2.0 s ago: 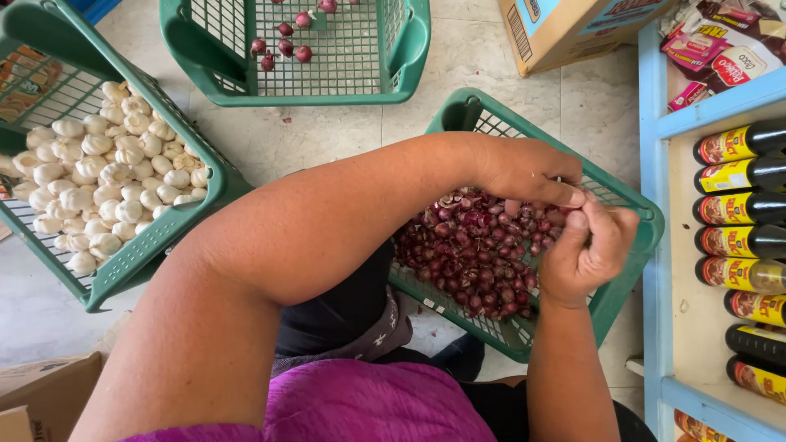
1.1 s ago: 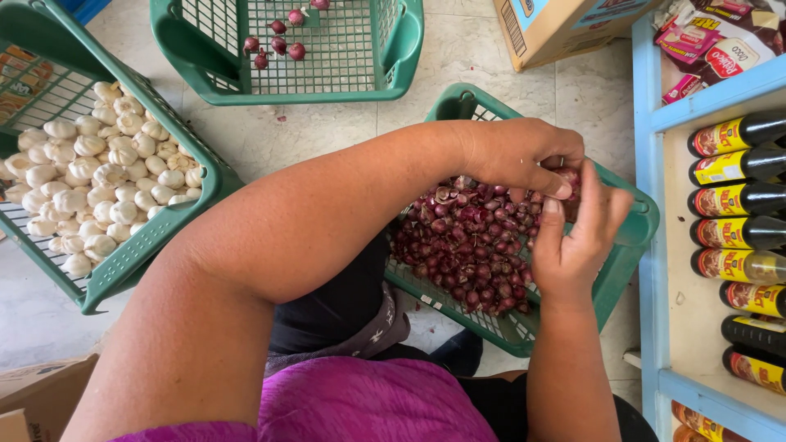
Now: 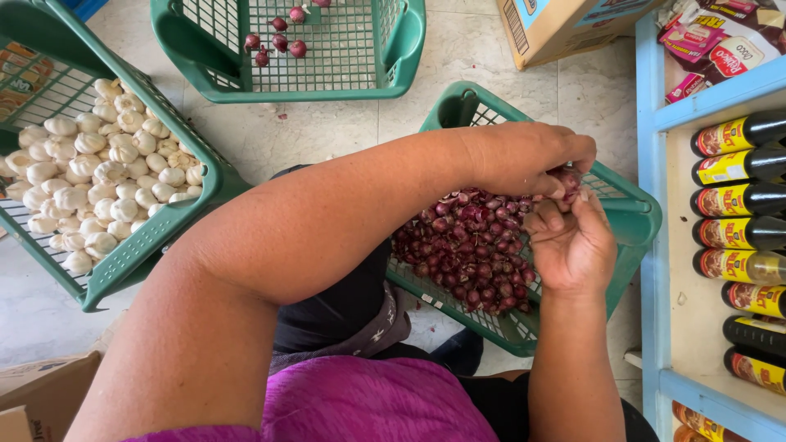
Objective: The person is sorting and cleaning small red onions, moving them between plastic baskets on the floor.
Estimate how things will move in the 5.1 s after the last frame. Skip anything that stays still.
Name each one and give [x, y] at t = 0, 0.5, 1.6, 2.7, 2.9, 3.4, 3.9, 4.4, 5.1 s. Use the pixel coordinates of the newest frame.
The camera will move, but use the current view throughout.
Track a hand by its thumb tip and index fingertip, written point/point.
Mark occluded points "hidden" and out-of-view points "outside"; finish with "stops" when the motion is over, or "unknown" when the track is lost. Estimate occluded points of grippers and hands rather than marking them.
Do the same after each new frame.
green plastic basket with few onions: [291, 29] [291, 29] [291, 29] [291, 29] [291, 29] [291, 29] [291, 29] outside outside
green plastic basket full of red onions: [517, 228] [517, 228] [517, 228] [517, 228] [517, 228] [517, 228] [517, 228] [517, 228] [509, 183]
small red onion: [566, 183] [562, 178] [562, 184] [556, 200] [553, 202] [426, 105] [333, 33] [240, 47] [240, 47]
left hand: [556, 195]/[578, 171] [558, 196]/[567, 171] [551, 202]/[582, 173] [540, 211]/[561, 186] [539, 214]/[564, 186] [415, 71]/[417, 53] [330, 49]/[334, 28] [267, 103]/[280, 79] [313, 144]/[332, 129]
right hand: [582, 197]/[576, 192] [551, 229]/[558, 207] [578, 196]/[582, 192] [591, 188]/[552, 185] [581, 187]/[544, 195] [480, 196]/[476, 185] [471, 250]/[480, 234] [475, 262]/[489, 245] [512, 257]/[516, 249]

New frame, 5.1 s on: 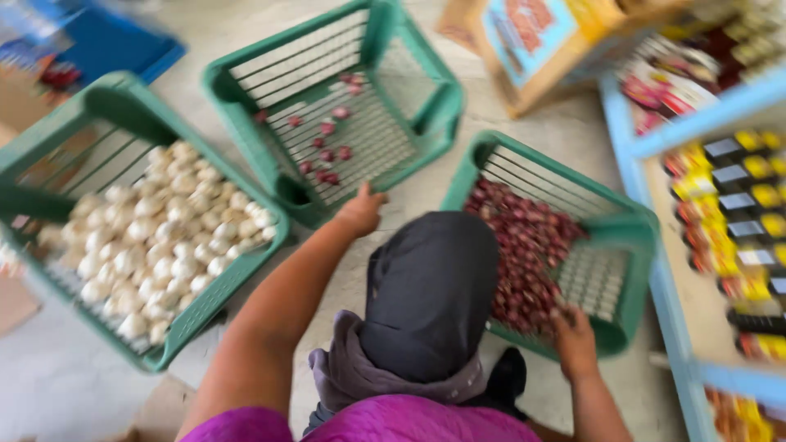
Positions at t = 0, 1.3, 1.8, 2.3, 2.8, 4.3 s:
green plastic basket with few onions: [336, 113] [481, 112] stops
green plastic basket full of red onions: [547, 246] [652, 270] stops
small red onion: hidden hidden [681, 238] [661, 237] [651, 240] [635, 235]
left hand: [370, 217]/[386, 203] [588, 213]/[601, 205] [586, 225]/[601, 220] [579, 220]/[593, 212] [579, 227]/[591, 219] [573, 217]/[582, 213]
right hand: [556, 314]/[558, 306] [614, 229]/[602, 227] [614, 237]/[611, 217] [598, 235]/[601, 224] [593, 226]/[596, 229] [585, 235]/[585, 223]

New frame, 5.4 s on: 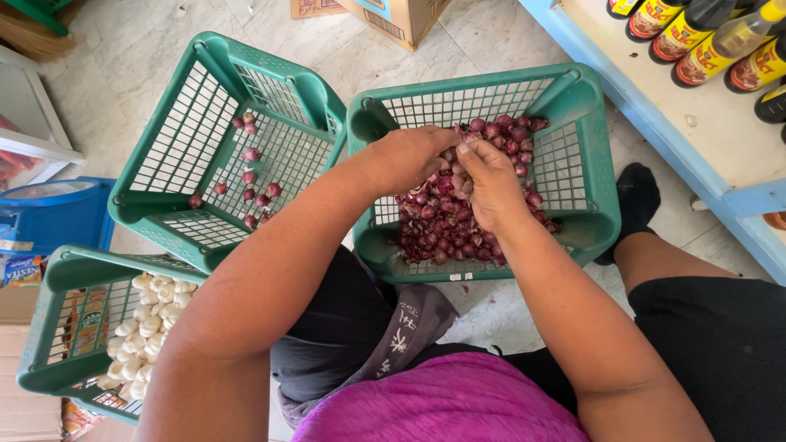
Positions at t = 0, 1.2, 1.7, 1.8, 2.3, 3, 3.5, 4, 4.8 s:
small red onion: [452, 153] [272, 215] stops
small red onion: hidden hidden [478, 191] [489, 183] [482, 168] [483, 171] [475, 164] [484, 167] [490, 152]
left hand: [441, 166]/[457, 141] [247, 154]/[244, 120] [346, 140]/[353, 117] [363, 143]/[372, 120] [455, 161]/[468, 145] [477, 172]/[477, 165] [456, 158]/[467, 145] [475, 175]/[494, 145] [487, 171]/[501, 137]
right hand: [463, 147]/[461, 159] [472, 241]/[465, 218] [479, 194]/[472, 187] [490, 177]/[484, 181] [512, 150]/[487, 151] [501, 154]/[493, 157] [498, 165]/[492, 151] [505, 151]/[493, 149] [517, 155]/[511, 140]

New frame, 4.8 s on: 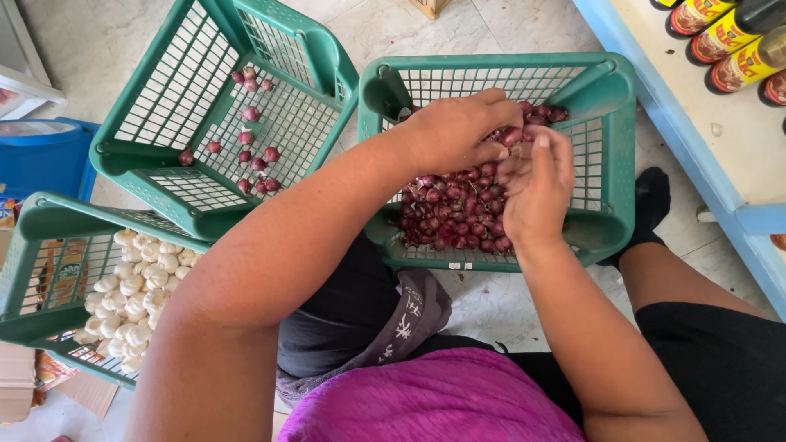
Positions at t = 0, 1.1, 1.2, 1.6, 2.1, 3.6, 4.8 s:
small red onion: [511, 136] [476, 130] [450, 122] [277, 98] hidden [285, 129] [285, 129]
small red onion: hidden hidden hidden hidden [500, 205] [500, 142] [517, 150]
left hand: [501, 156]/[520, 121] [473, 153]/[469, 129] [442, 137]/[441, 114] [269, 96]/[275, 75] [349, 102]/[360, 77] [491, 162]/[503, 136] [506, 163]/[506, 142]
right hand: [534, 142]/[528, 126] [524, 163]/[531, 154] [525, 174]/[534, 162] [505, 233]/[503, 211] [492, 204]/[496, 199] [514, 141]/[508, 156] [531, 138]/[512, 154]

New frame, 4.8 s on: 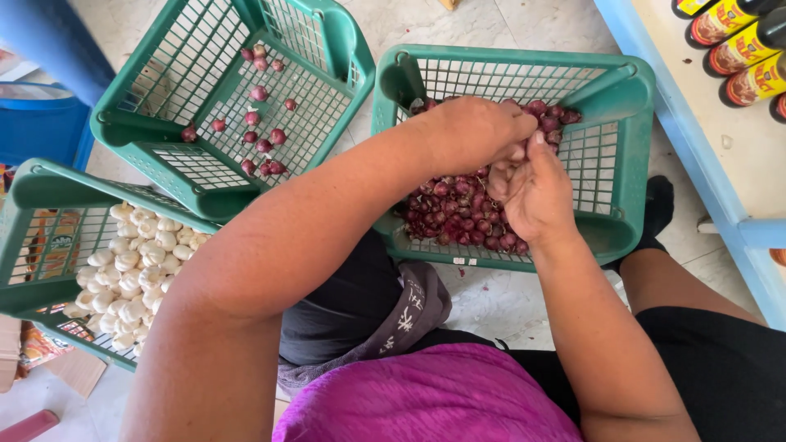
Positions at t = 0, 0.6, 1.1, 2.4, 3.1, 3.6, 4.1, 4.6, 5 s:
small red onion: [526, 145] [530, 151] [535, 153] [514, 158] [514, 156] [529, 152] [504, 158] [494, 139] [327, 64]
left hand: [514, 158]/[515, 136] [529, 146]/[539, 128] [506, 138]/[510, 122] [508, 150]/[518, 140] [498, 139]/[513, 122] [480, 139]/[503, 124] [482, 174]/[507, 148] [487, 159]/[494, 140] [325, 77]/[325, 73]
right hand: [540, 133]/[520, 148] [546, 136]/[545, 127] [514, 154]/[523, 141] [539, 142]/[515, 152] [527, 168]/[520, 137] [553, 134]/[524, 145] [509, 153]/[508, 155] [495, 161]/[494, 164] [541, 187]/[550, 171]

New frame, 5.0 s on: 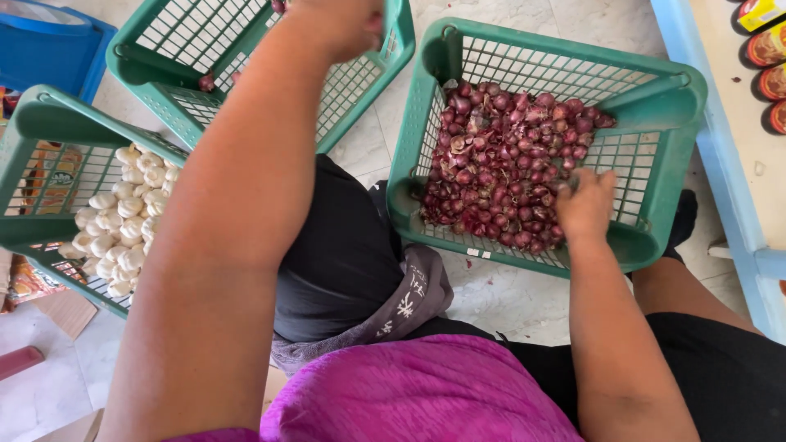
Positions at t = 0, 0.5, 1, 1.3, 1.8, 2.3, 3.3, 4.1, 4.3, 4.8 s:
small red onion: [373, 25] [358, 93] stops
small red onion: hidden hidden hidden hidden [533, 160] [522, 142] [542, 142] [549, 135] [543, 142] [540, 139]
left hand: [366, 39]/[366, 35] [344, 53]/[357, 15] [387, 63]/[402, 34] [396, 63]/[411, 35] [435, 79]/[448, 56] [500, 142]/[522, 120] [527, 141]/[534, 129] [520, 135]/[525, 127] [517, 136]/[515, 131] [516, 133]/[523, 121]
right hand: [564, 188]/[577, 172] [493, 217]/[493, 191] [549, 205]/[560, 183] [548, 209]/[558, 184] [540, 165]/[532, 149] [541, 139]/[519, 140] [562, 139]/[549, 143] [556, 137]/[555, 120] [570, 133]/[564, 134] [548, 161]/[556, 155]

